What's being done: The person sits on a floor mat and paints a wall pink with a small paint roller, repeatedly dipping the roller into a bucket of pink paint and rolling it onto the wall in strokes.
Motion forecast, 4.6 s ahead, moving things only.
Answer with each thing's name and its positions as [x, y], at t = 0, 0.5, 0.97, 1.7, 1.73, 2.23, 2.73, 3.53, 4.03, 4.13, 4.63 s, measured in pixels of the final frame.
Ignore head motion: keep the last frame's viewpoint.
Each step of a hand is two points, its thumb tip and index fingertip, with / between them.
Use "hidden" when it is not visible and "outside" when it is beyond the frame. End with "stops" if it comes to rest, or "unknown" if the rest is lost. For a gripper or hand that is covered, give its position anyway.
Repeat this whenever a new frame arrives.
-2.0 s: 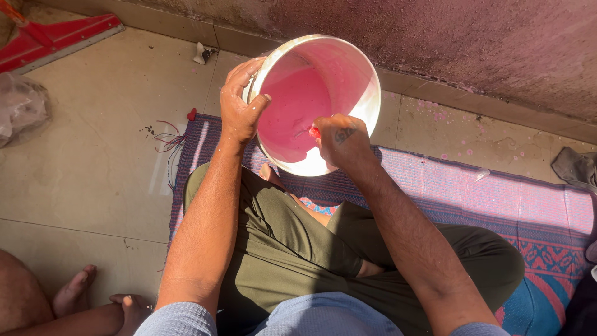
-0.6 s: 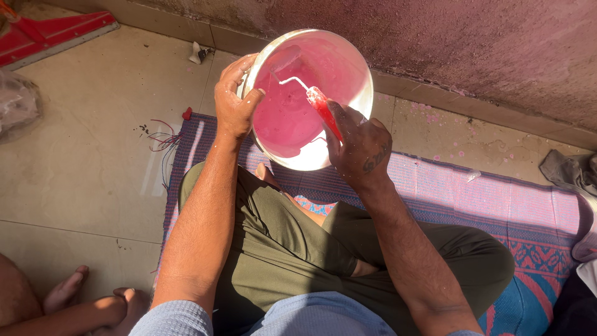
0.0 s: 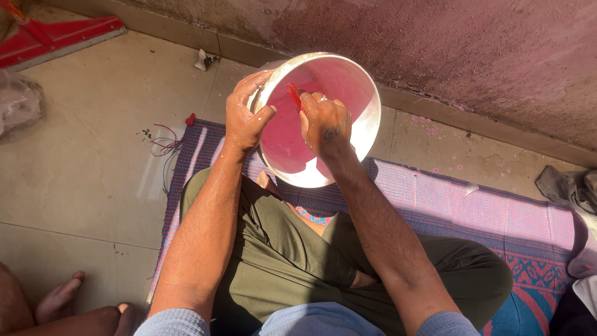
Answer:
white plastic paint bucket: [315, 119] [314, 116] [313, 112] [310, 107] [310, 107] [307, 102] [303, 100] [296, 91] [283, 81] [278, 80] [265, 78]
small red-handled paint roller: [295, 95] [325, 106] [316, 118] [298, 94] [302, 93] [341, 122] [457, 26] outside outside outside [475, 45]
left hand: [273, 113]/[272, 75] [271, 108]/[270, 70] [269, 105]/[268, 69] [265, 101]/[264, 67] [265, 101]/[264, 67] [260, 95]/[259, 63] [255, 91]/[255, 60] [246, 83]/[245, 53] [232, 71]/[232, 48] [229, 70]/[227, 49] [212, 67]/[214, 57]
right hand: [301, 112]/[303, 97] [336, 138]/[344, 117] [331, 150]/[337, 129] [306, 120]/[311, 100] [309, 122]/[315, 103] [349, 156]/[362, 138] [445, 80]/[475, 62] outside outside outside [452, 88]/[474, 71]

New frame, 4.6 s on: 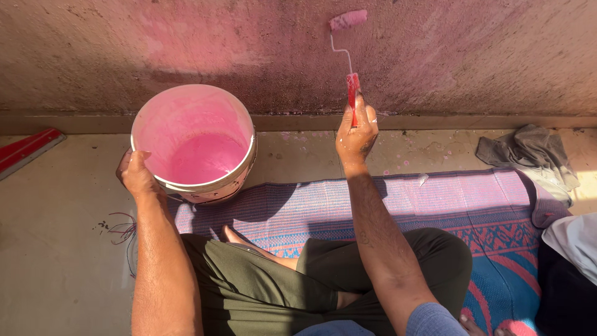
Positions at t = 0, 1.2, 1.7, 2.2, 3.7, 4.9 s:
small red-handled paint roller: [352, 74] [189, 59] [284, 74] [389, 67] [354, 82] [311, 75]
left hand: [144, 150]/[146, 141] [141, 144]/[126, 140] [137, 142]/[108, 139] [139, 143]/[109, 141] [132, 139]/[111, 138] [145, 134]/[117, 139]
right hand: [349, 109]/[359, 92] [222, 74]/[211, 46] [304, 91]/[305, 66] [397, 91]/[409, 87] [367, 98]/[372, 81] [328, 88]/[331, 71]

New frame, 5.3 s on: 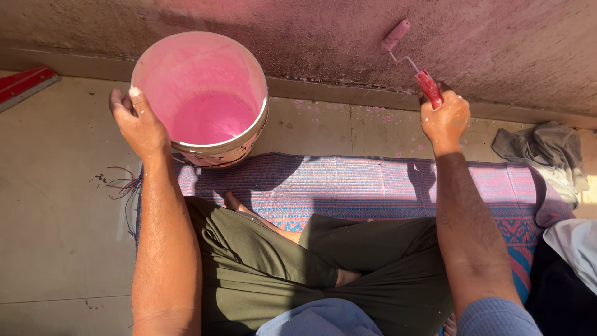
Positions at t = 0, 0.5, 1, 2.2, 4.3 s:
small red-handled paint roller: [417, 72] [391, 98] [379, 96] [392, 89] hidden
left hand: [130, 85]/[112, 83] [96, 93]/[105, 86] [97, 94]/[105, 91] [104, 102]/[82, 88] unknown
right hand: [424, 96]/[436, 103] [397, 117]/[401, 112] [387, 119]/[394, 107] [403, 113]/[409, 116] [377, 146]/[394, 119]

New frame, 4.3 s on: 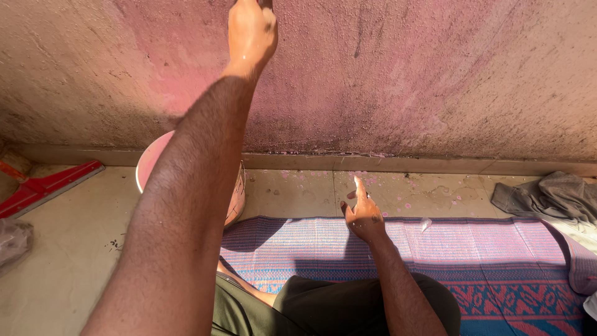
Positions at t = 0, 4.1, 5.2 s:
right hand: [343, 205]/[357, 179] [317, 228]/[320, 207] [369, 223]/[366, 222]

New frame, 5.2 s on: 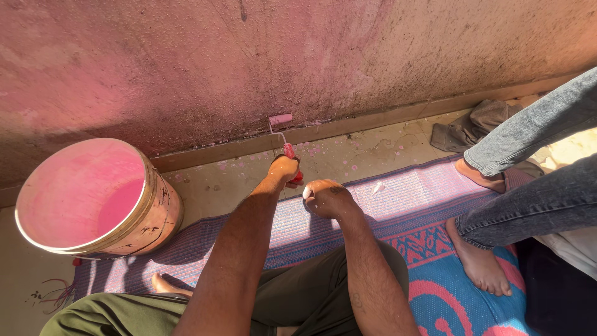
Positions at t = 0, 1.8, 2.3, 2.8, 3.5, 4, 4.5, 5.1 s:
small red-handled paint roller: [286, 145] hidden [201, 121] [272, 93] [270, 118] [235, 143] [242, 146] [220, 169]
left hand: [301, 152]/[301, 166] outside/[252, 1] [187, 142]/[177, 134] [252, 112]/[245, 106] [256, 134]/[247, 127] [219, 160]/[214, 149] [227, 161]/[222, 156] [230, 185]/[229, 191]
right hand: [312, 199]/[310, 198] [294, 208]/[294, 194] [294, 208]/[294, 193] [288, 212]/[288, 198] [280, 214]/[279, 199] [283, 218]/[283, 201] [284, 219]/[282, 203] [286, 219]/[291, 208]

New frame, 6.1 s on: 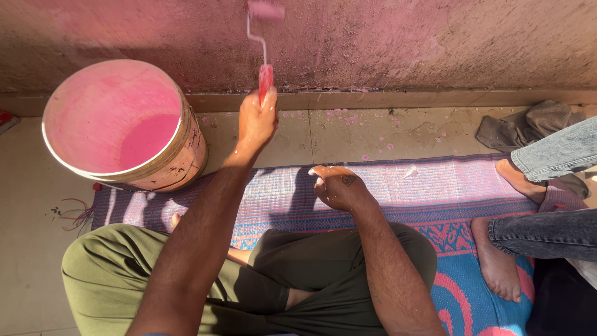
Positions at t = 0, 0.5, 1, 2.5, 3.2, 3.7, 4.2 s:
white plastic paint bucket: [124, 127] [124, 127] [124, 127] [124, 127] [124, 127] [131, 123] [146, 129]
small red-handled paint roller: [266, 64] [273, 13] outside [232, 120] [264, 106] [295, 133] [275, 149]
left hand: [274, 90]/[273, 108] outside outside [225, 150]/[235, 144] [217, 151]/[195, 120] [83, 117]/[93, 120] [108, 130]/[108, 105]
right hand: [319, 186]/[316, 171] [319, 186]/[322, 176] [321, 187]/[318, 171] [260, 161]/[259, 153] [251, 134]/[250, 128] [293, 158]/[291, 158] [278, 177]/[287, 160]

